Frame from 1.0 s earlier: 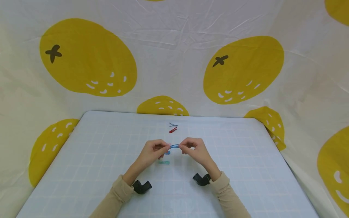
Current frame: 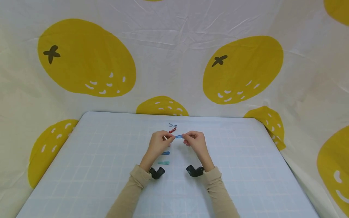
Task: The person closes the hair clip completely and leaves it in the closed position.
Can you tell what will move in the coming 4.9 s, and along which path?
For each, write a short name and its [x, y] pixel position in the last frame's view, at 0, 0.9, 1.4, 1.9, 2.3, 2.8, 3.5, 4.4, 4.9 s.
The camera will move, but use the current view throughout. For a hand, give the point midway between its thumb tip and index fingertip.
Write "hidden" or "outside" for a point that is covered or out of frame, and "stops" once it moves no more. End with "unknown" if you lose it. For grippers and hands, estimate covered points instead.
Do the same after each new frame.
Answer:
blue snap hair clip: [179, 137] [179, 143] [179, 145] stops
left hand: [174, 139] [174, 144] [175, 144] [175, 143] [175, 144] [174, 145] [173, 140] [171, 130] [170, 131]
right hand: [182, 136] [183, 144] [183, 146] [183, 147] [183, 146] [182, 145] [184, 139] [177, 125] [174, 129]

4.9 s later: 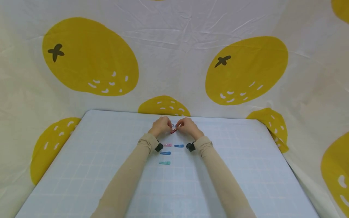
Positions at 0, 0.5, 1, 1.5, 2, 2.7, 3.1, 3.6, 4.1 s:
red snap hair clip: [174, 130] [174, 129] [175, 127] [176, 124] [177, 127] [174, 141] [174, 153] [172, 157] [173, 155]
left hand: [171, 131] [172, 131] [171, 129] [173, 127] [176, 130] [173, 145] [173, 154] [174, 159] [171, 157]
right hand: [176, 129] [176, 130] [176, 127] [176, 123] [176, 124] [177, 143] [175, 157] [175, 164] [177, 160]

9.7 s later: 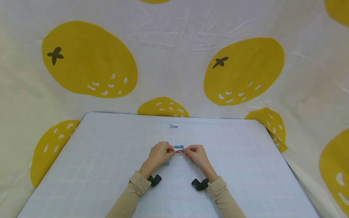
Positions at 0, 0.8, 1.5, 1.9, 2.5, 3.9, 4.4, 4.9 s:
left hand: [174, 154] [174, 156] [173, 156] [173, 155] [173, 156] [172, 149] [169, 139] [167, 127]
right hand: [183, 152] [183, 155] [183, 156] [183, 156] [184, 155] [187, 143] [186, 132] [183, 122]

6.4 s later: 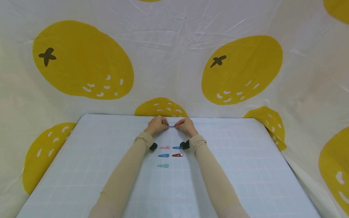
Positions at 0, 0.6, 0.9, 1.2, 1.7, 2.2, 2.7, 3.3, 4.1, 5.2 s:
blue snap hair clip: [172, 127] [172, 124] [174, 121] [175, 117] [176, 119] [176, 129] [176, 147] [177, 166] [176, 173] [177, 175]
left hand: [168, 127] [168, 125] [169, 122] [170, 119] [170, 119] [171, 132] [172, 149] [173, 169] [172, 176] [172, 179]
right hand: [175, 127] [176, 125] [177, 122] [178, 118] [179, 120] [180, 129] [180, 146] [181, 167] [180, 176] [180, 176]

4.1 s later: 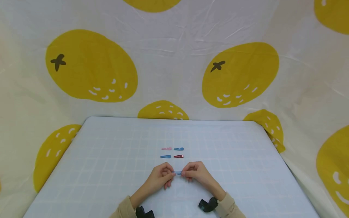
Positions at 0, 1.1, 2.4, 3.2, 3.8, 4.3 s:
right hand: [182, 176] [181, 176] [182, 178] [181, 177] [181, 174] [183, 168]

